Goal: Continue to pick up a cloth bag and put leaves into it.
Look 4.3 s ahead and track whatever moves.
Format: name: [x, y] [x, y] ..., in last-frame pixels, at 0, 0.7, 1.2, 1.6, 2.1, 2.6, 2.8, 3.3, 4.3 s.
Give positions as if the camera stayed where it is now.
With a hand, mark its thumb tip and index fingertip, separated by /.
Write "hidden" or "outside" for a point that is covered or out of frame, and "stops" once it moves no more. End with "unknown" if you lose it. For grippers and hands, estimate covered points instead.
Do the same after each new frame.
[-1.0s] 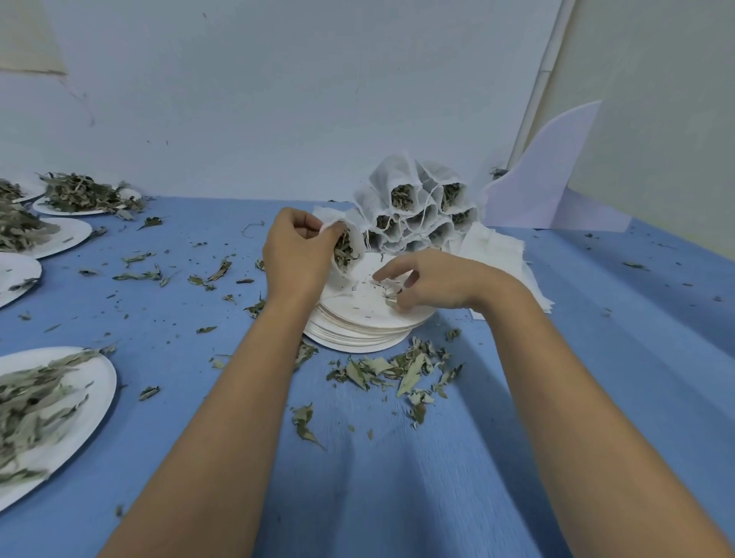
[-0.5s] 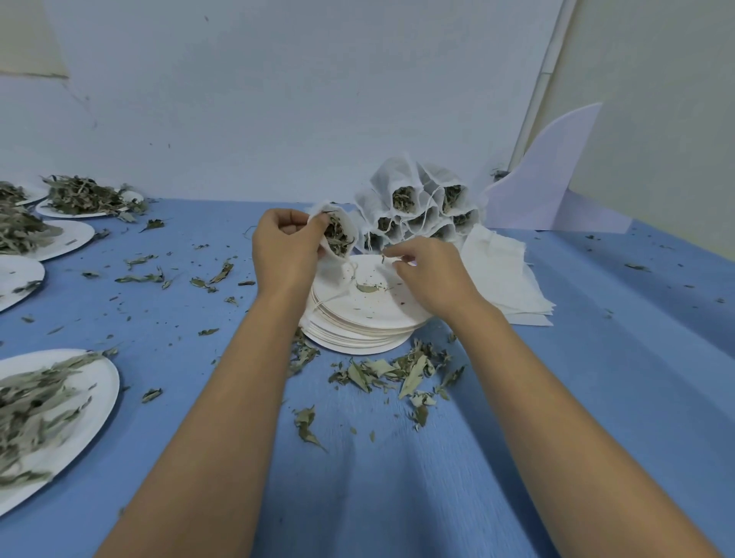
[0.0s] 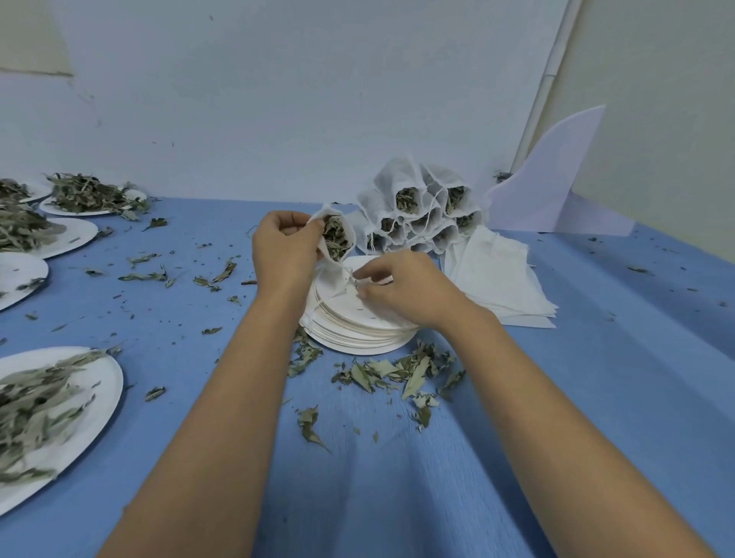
white cloth bag filled with leaves: [332, 246] [356, 243] [378, 248] [379, 236] [391, 233] [366, 239] [373, 215] [433, 117] [430, 153]
small dried leaf pieces: [358, 283] [364, 236] hidden hidden hidden hidden hidden hidden hidden
left hand: [317, 218]/[309, 218] [347, 217]/[346, 214] [377, 217]/[384, 219] [370, 216]/[377, 215] [394, 249]/[393, 241] [348, 249]/[346, 234] [368, 217]/[357, 210] [414, 131]/[425, 119] [418, 160]/[423, 149]
right hand: [363, 283]/[350, 274] [367, 237]/[359, 237] [384, 233]/[368, 232] [371, 236]/[393, 208] [397, 252]/[400, 238] [360, 252]/[367, 241] [378, 225]/[379, 220] [441, 130]/[444, 126] [439, 166]/[439, 144]

